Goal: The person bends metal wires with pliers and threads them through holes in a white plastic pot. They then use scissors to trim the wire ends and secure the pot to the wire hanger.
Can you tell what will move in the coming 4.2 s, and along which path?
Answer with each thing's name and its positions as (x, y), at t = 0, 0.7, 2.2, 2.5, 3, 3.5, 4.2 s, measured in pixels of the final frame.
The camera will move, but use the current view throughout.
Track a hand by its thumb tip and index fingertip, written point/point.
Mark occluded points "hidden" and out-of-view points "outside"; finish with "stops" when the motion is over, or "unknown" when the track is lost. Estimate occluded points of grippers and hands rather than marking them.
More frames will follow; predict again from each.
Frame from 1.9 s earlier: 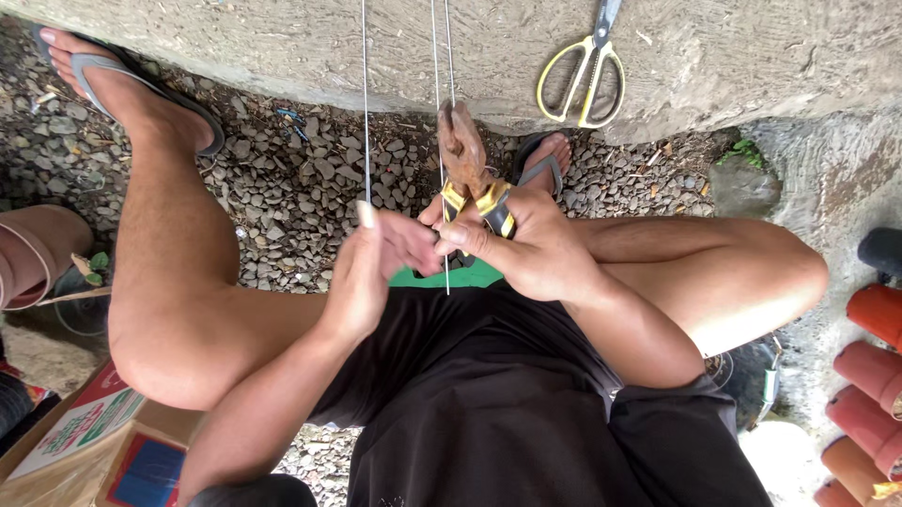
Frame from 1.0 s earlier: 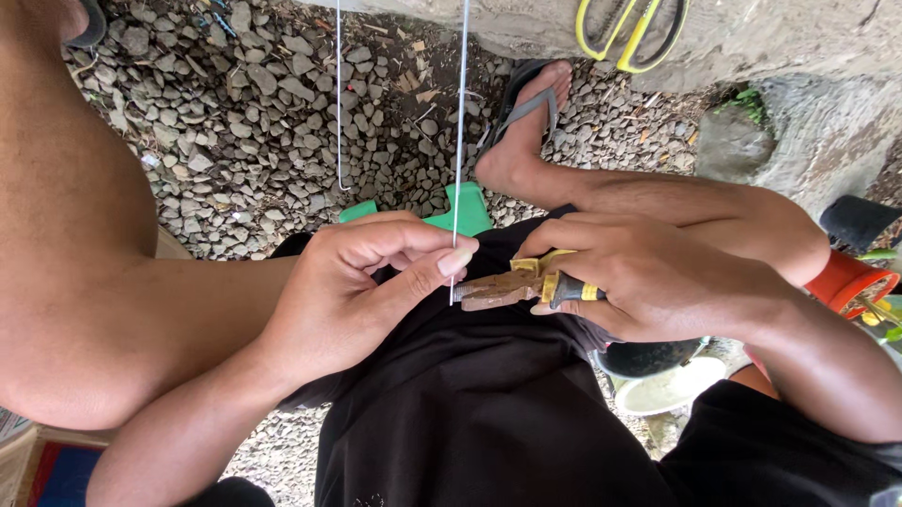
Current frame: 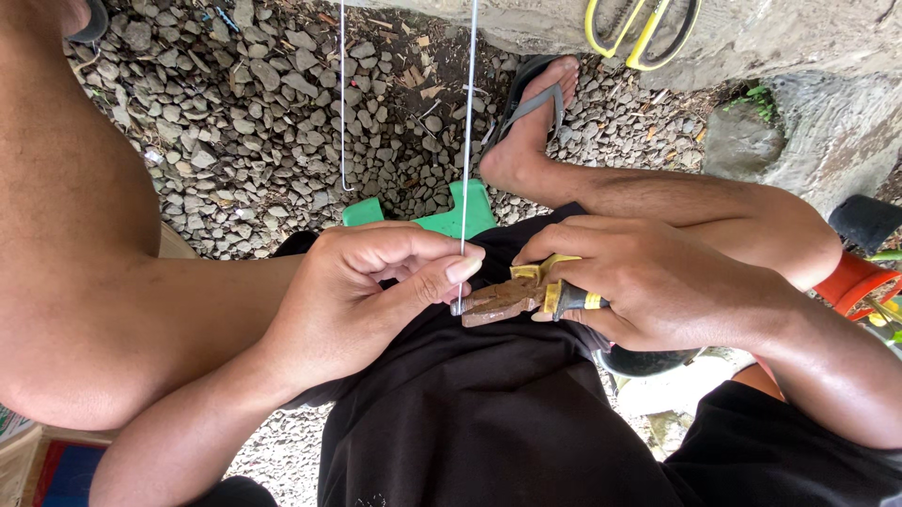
rusty pliers with yellow and black handles: (538, 292) (540, 292) (556, 283) (553, 275) (531, 305) (514, 290) (512, 291)
three-strand metal wire hanger: (468, 124) (468, 121) (487, 122) (479, 127) (463, 120) (462, 107) (457, 106)
left hand: (454, 273)/(473, 258) (456, 271)/(475, 259) (475, 279)/(481, 275) (469, 274)/(480, 266) (448, 264)/(459, 253) (432, 261)/(450, 251) (427, 267)/(444, 254)
right hand: (574, 326)/(538, 286) (573, 327)/(544, 291) (593, 268)/(606, 259) (575, 270)/(590, 260) (541, 337)/(559, 346) (529, 319)/(563, 334) (524, 322)/(578, 323)

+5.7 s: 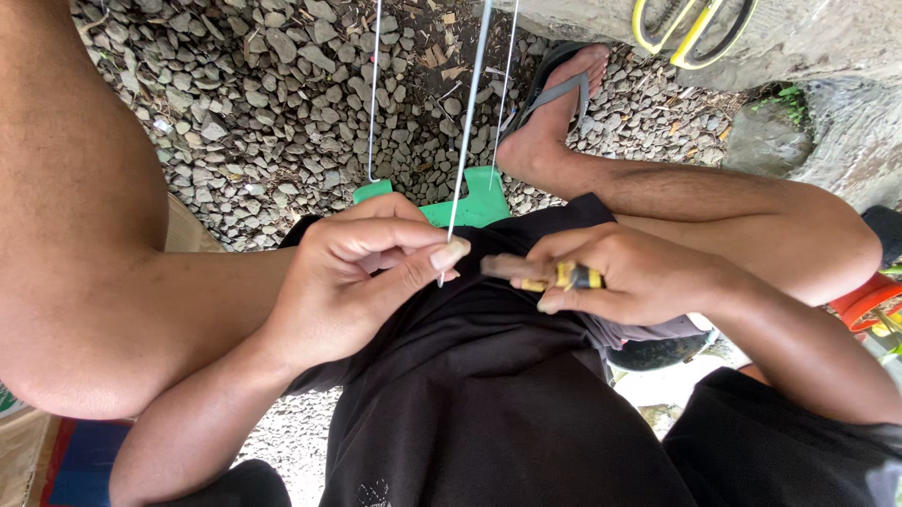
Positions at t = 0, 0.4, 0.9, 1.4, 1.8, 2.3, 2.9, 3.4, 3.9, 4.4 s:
rusty pliers with yellow and black handles: (552, 275) (577, 159) (541, 173) (719, 289) (562, 172) (551, 208) (592, 284) (581, 289) stops
three-strand metal wire hanger: (469, 120) (433, 124) (365, 69) (446, 44) (538, 34) (534, 63) (517, 133) (517, 148) stops
left hand: (442, 259)/(458, 248) (423, 247)/(439, 236) (363, 204)/(369, 192) (430, 155)/(442, 166) (391, 153)/(379, 96) (508, 213)/(522, 186) (501, 261)/(516, 243) (500, 274)/(514, 264) stops
right hand: (543, 308)/(548, 301) (547, 174)/(534, 174) (522, 180)/(494, 186) (661, 339)/(631, 342) (523, 209)/(501, 217) (521, 244)/(505, 239) (600, 325)/(598, 293) (601, 332)/(596, 296) (602, 326)/(583, 290) (603, 330)/(589, 300)

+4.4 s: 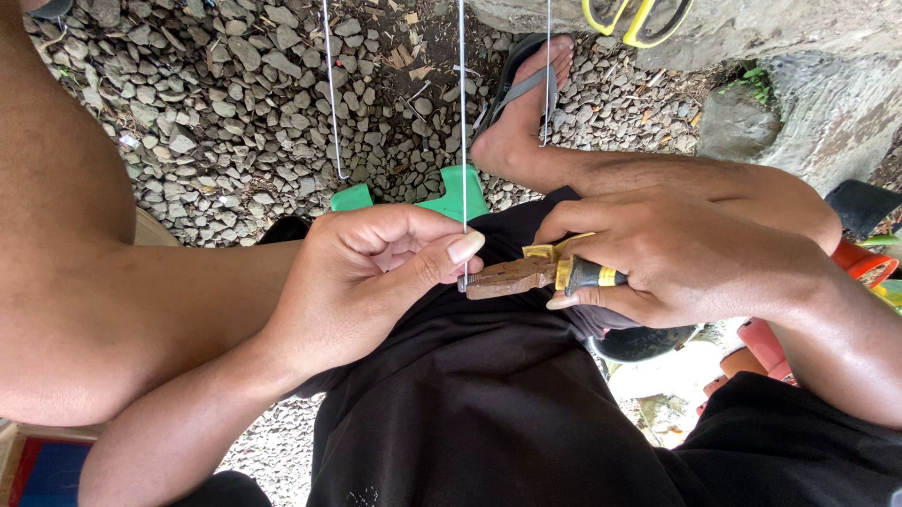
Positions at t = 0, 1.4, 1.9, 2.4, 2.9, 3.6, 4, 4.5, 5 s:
rusty pliers with yellow and black handles: (547, 268) (543, 262) (555, 251) (559, 245) (534, 276) (534, 276) (535, 276) (530, 278) (524, 270)
three-strand metal wire hanger: (464, 120) (457, 105) (468, 116) (449, 119) (448, 100) (457, 99) stops
left hand: (456, 253)/(473, 247) (454, 243)/(463, 239) (466, 252)/(473, 249) (446, 248)/(458, 244) stops
right hand: (572, 310)/(557, 281) (543, 287)/(572, 256) (588, 240)/(600, 227) (538, 289)/(550, 257) (547, 296)/(587, 308) (551, 293)/(586, 301) (554, 293)/(597, 299) (544, 319)/(561, 307) (526, 310)/(523, 289)

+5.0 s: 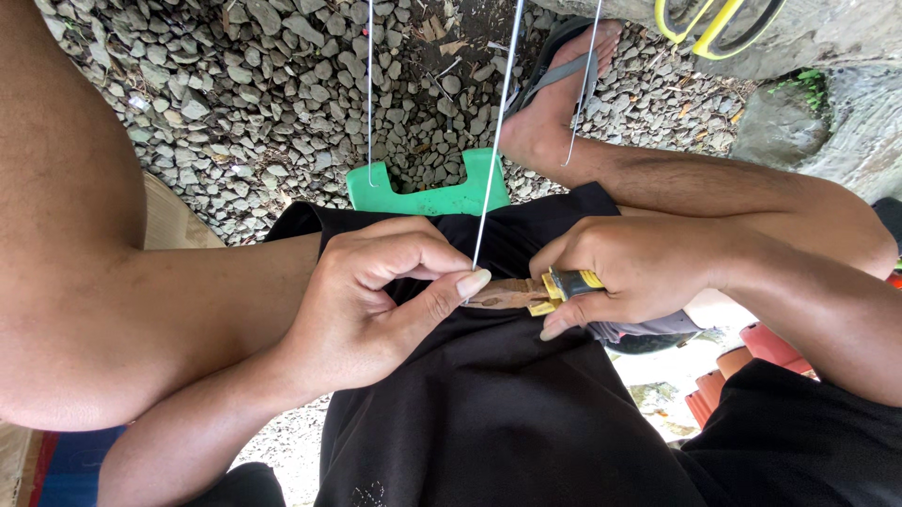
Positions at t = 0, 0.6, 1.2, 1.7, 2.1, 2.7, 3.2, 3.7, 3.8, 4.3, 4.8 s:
rusty pliers with yellow and black handles: (544, 292) (534, 278) (590, 243) (687, 69) outside outside stops
three-strand metal wire hanger: (499, 134) (487, 135) (447, 129) (461, 80) (494, 1) outside outside outside outside hidden hidden
left hand: (471, 280)/(474, 282) (464, 278)/(471, 274) (439, 268)/(454, 256) (449, 264)/(459, 248) (469, 274)/(476, 254) (486, 280)/(496, 256) (375, 461)/(340, 411) outside outside outside outside
right hand: (545, 342)/(543, 315) (529, 321)/(536, 288) (583, 287)/(565, 268) (676, 104)/(658, 91) unknown

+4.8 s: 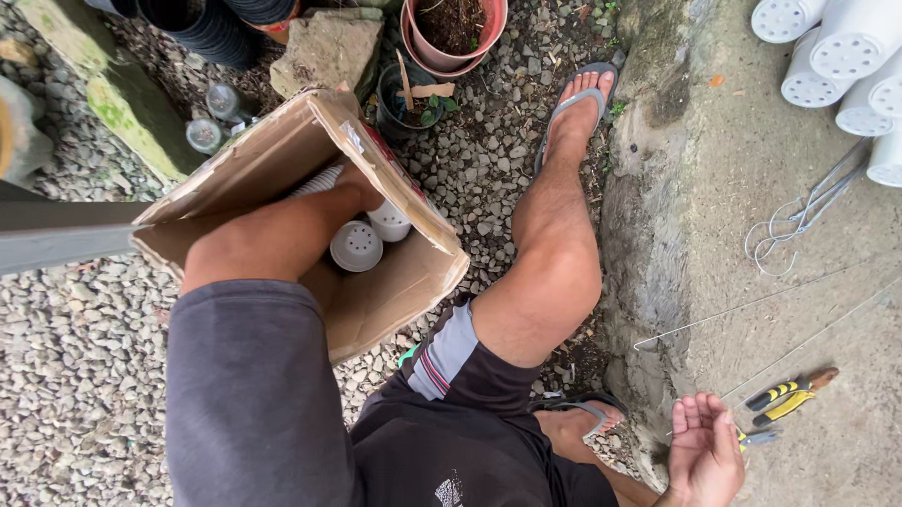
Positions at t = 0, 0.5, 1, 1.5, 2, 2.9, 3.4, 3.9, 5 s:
three-strand metal wire hanger: (803, 342) (789, 386) (738, 455) (791, 493) (773, 469) (793, 467) (801, 465) (800, 462) (773, 461)
white plastic pot: hidden (359, 276) (596, 504) (618, 477) (699, 506) (722, 480) (730, 476) (728, 469) (715, 477)
left hand: (403, 183)/(400, 164) (352, 246)/(363, 233) (631, 468)/(633, 457) (638, 454)/(633, 455) outside/(707, 498) (717, 487)/(728, 482) (731, 488)/(737, 482) (731, 488)/(739, 482) (719, 490)/(733, 489)
right hand: (730, 411)/(712, 396) (731, 429)/(715, 416) (712, 473)/(710, 456) outside (716, 500)/(714, 492) (732, 503)/(729, 488) (743, 502)/(738, 479) (741, 496)/(738, 475) (718, 496)/(715, 474)

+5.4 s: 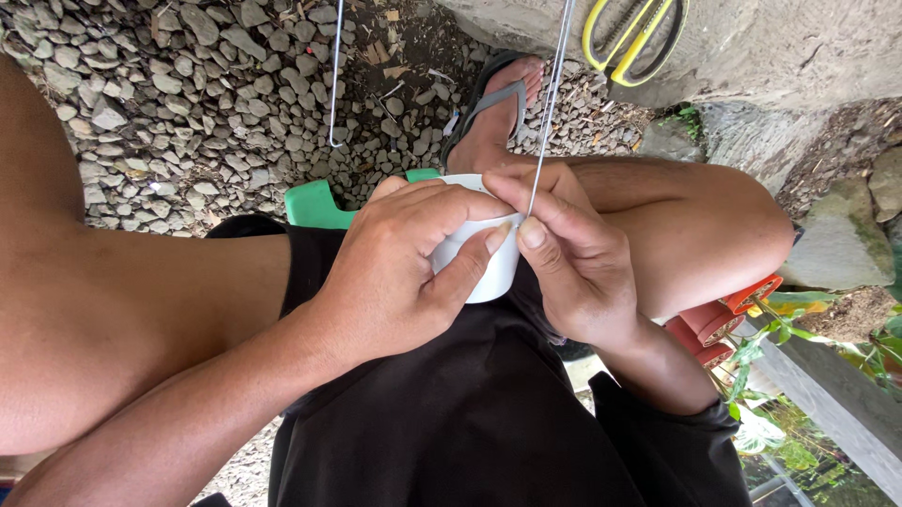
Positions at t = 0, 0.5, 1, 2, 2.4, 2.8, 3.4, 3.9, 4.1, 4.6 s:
three-strand metal wire hanger: (551, 106) (551, 115) (563, 109) (549, 107) (543, 120) (548, 103) (665, 0) stops
white plastic pot: (476, 239) (478, 230) (487, 225) (483, 222) (486, 231) (460, 220) (425, 194) (453, 259) (448, 263) (434, 308)
yellow-handled scissors: (636, 34) (636, 34) (636, 34) (636, 34) (636, 34) (636, 34) (663, 3) (870, 128) (797, 155) (791, 176)
left hand: (498, 241)/(508, 223) (499, 239)/(510, 216) (503, 232)/(519, 207) (501, 231)/(519, 208) (500, 238)/(518, 217) (460, 208)/(472, 195) (426, 189)/(428, 168) (427, 261)/(443, 225) (418, 266)/(435, 228) (394, 319)/(422, 289)
right hand: (518, 228)/(495, 179) (525, 220)/(542, 220) (542, 209)/(553, 215) (530, 206)/(544, 219) (523, 213)/(538, 224) (496, 195)/(515, 203) (632, 74)/(683, 13) (857, 169)/(844, 143) (800, 174)/(829, 160) (803, 203)/(804, 181)

